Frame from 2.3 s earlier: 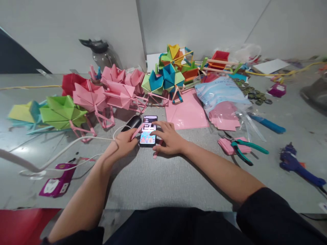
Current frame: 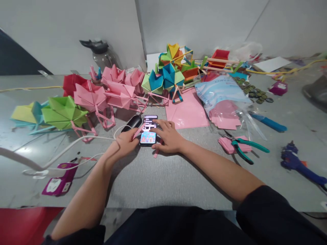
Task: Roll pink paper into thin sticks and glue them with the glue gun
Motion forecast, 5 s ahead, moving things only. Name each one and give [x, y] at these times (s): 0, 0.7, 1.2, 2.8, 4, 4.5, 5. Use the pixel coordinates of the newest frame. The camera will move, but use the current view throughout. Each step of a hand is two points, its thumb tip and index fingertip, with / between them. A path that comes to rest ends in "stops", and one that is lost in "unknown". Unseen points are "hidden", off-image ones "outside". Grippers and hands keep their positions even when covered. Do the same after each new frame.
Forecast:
right hand: [150, 150]/[149, 132] [150, 148]/[149, 132] [150, 146]/[150, 131] [150, 145]/[152, 136] [154, 141]/[156, 138] stops

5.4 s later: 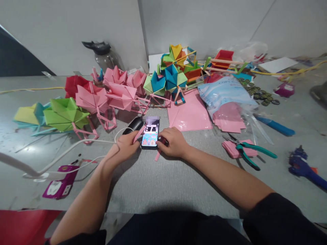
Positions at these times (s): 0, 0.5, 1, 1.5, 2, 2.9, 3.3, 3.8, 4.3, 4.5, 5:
folded pink paper strip: [138, 135] [138, 135] [138, 135] [137, 134] [162, 148] [158, 179] [157, 181] [157, 186] [157, 184] stops
left hand: [138, 142]/[144, 136] [138, 141]/[144, 135] [138, 142]/[144, 135] [138, 139]/[142, 135] [164, 149]/[159, 160] [184, 167]/[180, 169] [184, 167]/[179, 170] [185, 167]/[180, 172] [186, 169]/[177, 172] [187, 166]/[178, 174] [183, 163]/[180, 171]
right hand: [156, 143]/[158, 140] [155, 148]/[155, 143] [156, 142]/[156, 137] [155, 142]/[155, 134] [166, 137]/[170, 145] [188, 155]/[194, 165] [187, 156]/[193, 166] [187, 157]/[192, 167] [186, 158]/[190, 167] stops

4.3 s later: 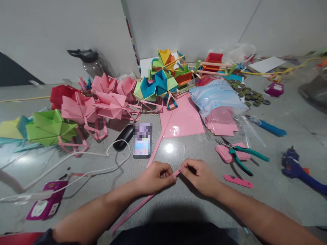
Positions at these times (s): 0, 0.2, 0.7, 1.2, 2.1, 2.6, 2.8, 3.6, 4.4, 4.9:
folded pink paper strip: [149, 197] [149, 197] [149, 195] [151, 191] [155, 186] [158, 188] [165, 186] [168, 183] [166, 173] [165, 168]
blue hot glue gun: [300, 173] [300, 173] [300, 173] [300, 173] [300, 173] [300, 173] [300, 173] [300, 173] [300, 173] [306, 166]
left hand: [179, 179]/[170, 182] [180, 176]/[171, 184] [176, 173]/[173, 181] [176, 169]/[173, 171] [175, 167]/[170, 170] [174, 180]/[172, 176] [176, 177]/[170, 179] [176, 177]/[169, 180] [173, 165]/[171, 160] [171, 165]/[171, 159]
right hand: [179, 168]/[183, 176] [178, 168]/[183, 176] [180, 165]/[183, 174] [184, 158]/[187, 167] [184, 159]/[187, 165] [183, 158]/[190, 168] [189, 151]/[195, 162] [179, 161]/[185, 169] [314, 166]/[314, 166] [300, 170]/[305, 172]

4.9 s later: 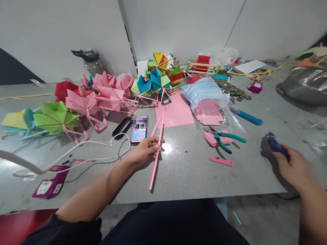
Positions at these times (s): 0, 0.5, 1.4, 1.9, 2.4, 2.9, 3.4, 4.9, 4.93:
folded pink paper strip: [158, 150] [156, 142] [140, 139] [138, 142] [135, 137] [131, 131] stops
blue hot glue gun: [277, 147] [222, 139] [180, 150] [180, 152] [182, 151] [184, 150] [185, 149] [214, 146] [220, 146]
left hand: [163, 146]/[163, 143] [159, 140]/[158, 144] [159, 145]/[157, 146] [160, 147]/[157, 148] [155, 143]/[153, 145] [149, 135]/[147, 138] [147, 133]/[145, 135] [139, 129]/[139, 130] [139, 129]/[140, 130]
right hand: [272, 150]/[276, 152] [220, 148]/[215, 149] [178, 161]/[180, 159] [177, 162]/[184, 161] [178, 159]/[188, 160] [180, 157]/[189, 160] [180, 158]/[183, 157] [210, 156]/[211, 155] [215, 155]/[215, 154]

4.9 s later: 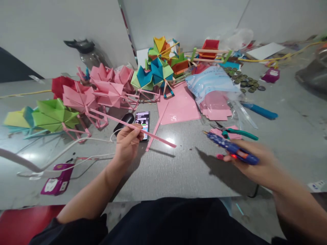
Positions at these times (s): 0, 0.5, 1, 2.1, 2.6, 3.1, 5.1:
folded pink paper strip: [133, 127] [149, 134] [153, 139] [163, 148] [156, 144] [152, 144] [153, 162]
blue hot glue gun: [231, 148] [295, 163] [226, 140] [189, 151] [189, 153] [189, 151] [304, 163]
left hand: [140, 128]/[141, 128] [151, 134]/[154, 134] [156, 138]/[154, 138] [159, 141]/[158, 142] [159, 144]/[159, 144] [158, 144]/[158, 144] [150, 159]/[147, 161]
right hand: [223, 155]/[223, 154] [273, 159]/[278, 165] [216, 149]/[210, 147] [185, 160]/[192, 159] [184, 162]/[192, 160] [185, 160]/[193, 160] [285, 162]/[301, 169]

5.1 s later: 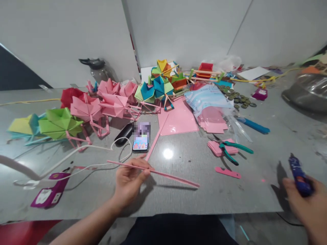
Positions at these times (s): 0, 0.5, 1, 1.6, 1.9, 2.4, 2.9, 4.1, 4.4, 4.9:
folded pink paper strip: [153, 172] [144, 168] [144, 182] [143, 182] [144, 177] [143, 163] [149, 157] [130, 186] [132, 184] [134, 172]
blue hot glue gun: [299, 177] [273, 165] stops
left hand: [151, 169]/[147, 171] [137, 166]/[135, 170] [129, 181]/[127, 181] [127, 183]/[125, 181] [133, 177]/[131, 178] [142, 161]/[139, 165] [144, 154]/[144, 156] [126, 188]/[125, 188] [130, 186]/[129, 188] [138, 170]/[138, 174]
right hand: [282, 176]/[298, 184] [273, 165]/[274, 163] [195, 149]/[202, 153] [145, 143]/[145, 132] [180, 151]/[182, 160] [213, 161]/[210, 166] [208, 165]/[207, 172] [146, 162]/[141, 150] [146, 162]/[146, 151] [185, 171]/[182, 177]

